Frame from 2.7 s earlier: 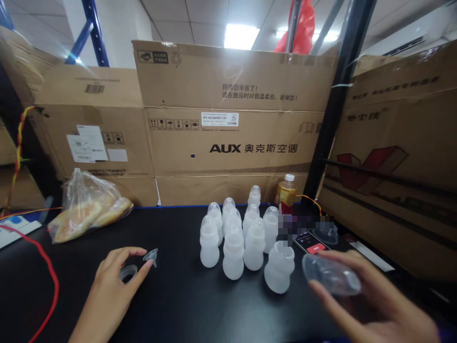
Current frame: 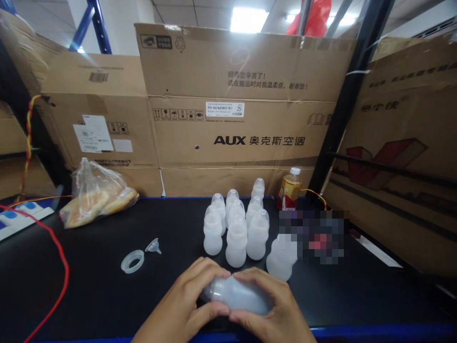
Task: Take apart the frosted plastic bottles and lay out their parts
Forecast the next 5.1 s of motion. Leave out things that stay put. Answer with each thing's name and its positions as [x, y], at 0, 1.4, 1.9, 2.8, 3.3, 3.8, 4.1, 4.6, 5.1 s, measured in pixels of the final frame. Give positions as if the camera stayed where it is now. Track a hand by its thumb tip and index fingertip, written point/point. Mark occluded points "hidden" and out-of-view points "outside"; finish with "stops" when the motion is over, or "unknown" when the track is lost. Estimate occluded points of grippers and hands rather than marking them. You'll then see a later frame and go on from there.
frosted plastic bottle: [248, 296] [246, 283] [249, 281] [247, 270] [246, 272] [247, 272] [247, 271] [251, 265] [251, 266]
clear dome cap: [211, 290] [190, 261] [205, 280] [207, 269] [204, 261] [208, 261] [212, 261] [218, 270] [219, 271]
translucent screw ring: hidden [225, 270] [243, 254] [248, 254] [247, 255] [248, 255] [248, 255] [253, 247] [253, 249]
left hand: [230, 307]/[233, 285] [202, 254]/[203, 260] [220, 276]/[209, 292] [211, 266]/[207, 279] [209, 264]/[205, 272] [208, 269]/[204, 274] [210, 268]/[207, 275] [215, 279]/[203, 291] [214, 276]/[202, 291]
right hand: [228, 321]/[236, 279] [236, 294]/[242, 260] [253, 284]/[255, 242] [247, 279]/[245, 250] [249, 279]/[245, 248] [250, 278]/[245, 248] [248, 278]/[247, 247] [251, 273]/[258, 242] [251, 273]/[264, 241]

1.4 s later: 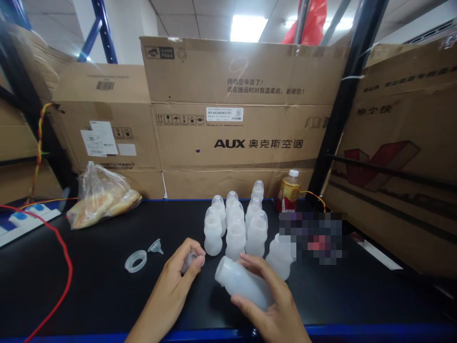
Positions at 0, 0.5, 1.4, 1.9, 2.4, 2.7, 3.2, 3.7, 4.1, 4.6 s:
frosted plastic bottle: [244, 283] [247, 281] [245, 271] [245, 272] [246, 272] [246, 272] [249, 266] stops
clear dome cap: [190, 261] [204, 279] [206, 269] [204, 261] [207, 262] [210, 261] [216, 269] [217, 269] [214, 264] [215, 268]
translucent screw ring: [224, 271] [241, 255] [246, 255] [246, 256] [247, 256] [247, 256] [251, 249] stops
left hand: [202, 255]/[203, 261] [219, 277]/[208, 292] [211, 267]/[207, 280] [208, 265]/[205, 273] [208, 270]/[204, 275] [209, 269]/[206, 276] [214, 279]/[202, 291] [213, 276]/[201, 290] [210, 271]/[199, 286] [216, 277]/[211, 283]
right hand: [235, 295]/[240, 261] [251, 284]/[253, 244] [245, 280]/[243, 251] [247, 279]/[243, 249] [248, 279]/[244, 249] [247, 279]/[245, 248] [249, 274]/[256, 244] [249, 274]/[262, 243] [246, 276]/[264, 242] [246, 279]/[259, 243]

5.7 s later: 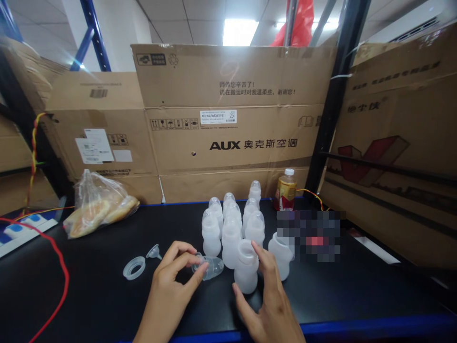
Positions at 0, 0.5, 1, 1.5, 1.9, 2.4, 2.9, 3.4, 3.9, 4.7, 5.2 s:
frosted plastic bottle: [246, 267] [245, 268] [246, 276] [242, 284] [234, 294] [233, 296] [231, 296] [234, 290] [235, 288] [235, 289] [317, 294]
clear dome cap: [211, 268] [187, 254] stops
clear silicone nipple: [199, 262] [167, 251] stops
translucent screw ring: [247, 250] [246, 249] [248, 258] [235, 262] [216, 288] [210, 288] [209, 287] [210, 281] [216, 277] [197, 271] [206, 270]
left hand: [203, 261]/[202, 270] [172, 248]/[170, 258] [193, 267]/[192, 252] [201, 267]/[204, 248] [232, 315]/[227, 273] [224, 280]/[216, 285] [224, 275]/[209, 296] [229, 286]/[228, 276] [230, 314]/[232, 289] [211, 258]/[207, 278] [210, 272]/[212, 266]
right hand: [245, 280]/[252, 245] [246, 280]/[250, 245] [243, 283]/[249, 252] [236, 299]/[229, 269] [243, 316]/[224, 287] [243, 308]/[226, 287] [244, 306]/[227, 284] [243, 302]/[229, 282] [243, 300]/[230, 280] [243, 299]/[232, 275] [286, 285]/[292, 271]

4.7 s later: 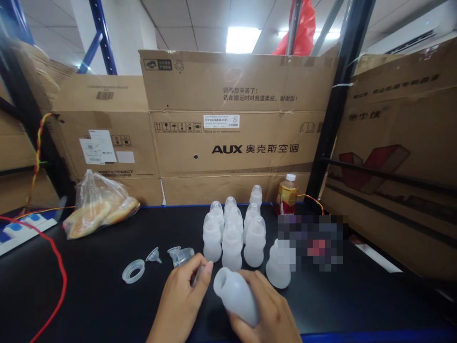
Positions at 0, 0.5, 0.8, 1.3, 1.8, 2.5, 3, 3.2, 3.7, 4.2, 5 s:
frosted plastic bottle: [236, 295] [322, 302] [325, 250] [308, 255] [303, 253] stops
frosted plastic bottle: [254, 245] [254, 245] [254, 245] [254, 245] [254, 245] [254, 245] [254, 245] [254, 245] [255, 250] [248, 291] [251, 305]
clear cap with ring and nipple: [257, 224] [257, 224] [257, 224] [257, 224] [257, 224] [257, 224] [257, 224] [257, 224] [259, 231] [226, 278] [219, 295]
left hand: [212, 262]/[208, 283] [210, 277]/[212, 271] [202, 272]/[211, 264] [202, 268]/[211, 265] [206, 265]/[209, 266] [206, 264]/[210, 265] [207, 264]/[210, 264] [207, 264]/[211, 265] [207, 263]/[211, 264] [215, 280]/[220, 266] [237, 299]/[231, 288]
right hand: [243, 306]/[233, 281] [289, 293]/[294, 278] [310, 244]/[323, 236] [298, 254]/[305, 238] [307, 252]/[319, 229] [286, 251]/[287, 244] [268, 264]/[270, 237] [253, 239]/[259, 210] [252, 241]/[256, 219] [244, 292]/[238, 265] [234, 331]/[238, 283]

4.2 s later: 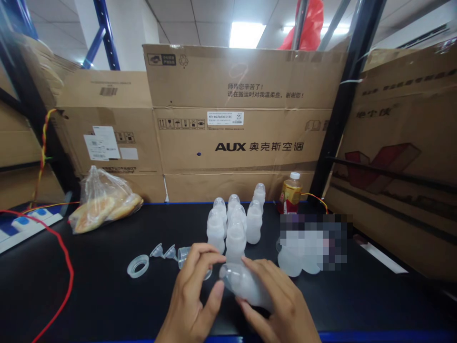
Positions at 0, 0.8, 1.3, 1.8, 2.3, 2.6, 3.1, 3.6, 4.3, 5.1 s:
frosted plastic bottle: [253, 288] [256, 302] [256, 305] [255, 303] [257, 298] [256, 299] [260, 293] [260, 289] [258, 293] [260, 295]
clear cap with ring and nipple: [231, 275] [223, 291] [221, 293] [222, 290] [222, 289] [221, 288] [228, 283] [226, 276] [222, 283] [221, 284]
left hand: [220, 277]/[225, 263] [242, 296]/[235, 285] [247, 306]/[237, 286] [243, 298]/[233, 291] [250, 308]/[242, 276] [244, 294]/[234, 291] [244, 301]/[243, 277] [246, 311]/[238, 257] [244, 298]/[233, 271] [242, 296]/[241, 266]
right hand: [249, 289]/[243, 262] [239, 327]/[242, 280] [247, 313]/[246, 281] [245, 312]/[244, 280] [242, 309]/[245, 280] [241, 310]/[244, 280] [244, 304]/[248, 274] [244, 304]/[248, 272] [240, 319]/[245, 279] [239, 317]/[246, 277]

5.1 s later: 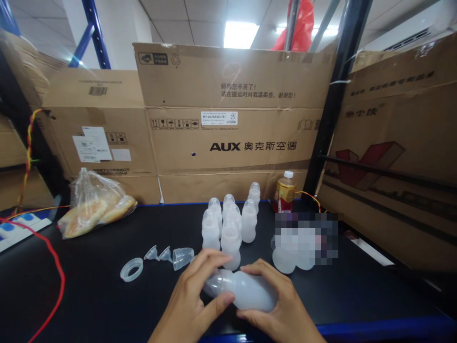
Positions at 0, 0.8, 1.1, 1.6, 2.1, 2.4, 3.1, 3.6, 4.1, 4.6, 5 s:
frosted plastic bottle: [253, 292] [250, 292] [250, 288] [258, 273] [260, 271] [260, 265] stops
clear cap with ring and nipple: [216, 283] [214, 285] [211, 280] [215, 271] [220, 273] [220, 279] [239, 291] [247, 303] [245, 301] [247, 304] [249, 298]
left hand: [237, 294]/[235, 265] [235, 287]/[226, 283] [225, 278]/[225, 259] [224, 276]/[216, 279] [228, 282]/[223, 290] [226, 285]/[222, 298] [236, 305]/[244, 312] [238, 322]/[246, 322] [233, 313]/[234, 320] [243, 301]/[229, 306] [236, 318]/[244, 284]
right hand: [234, 314]/[241, 275] [236, 313]/[240, 274] [238, 307]/[243, 271] [250, 279]/[255, 242] [254, 275]/[257, 243] [252, 280]/[265, 241] [258, 336]/[263, 326] [249, 314]/[246, 294] [248, 305]/[240, 295] [245, 308]/[240, 299] [246, 302]/[243, 299]

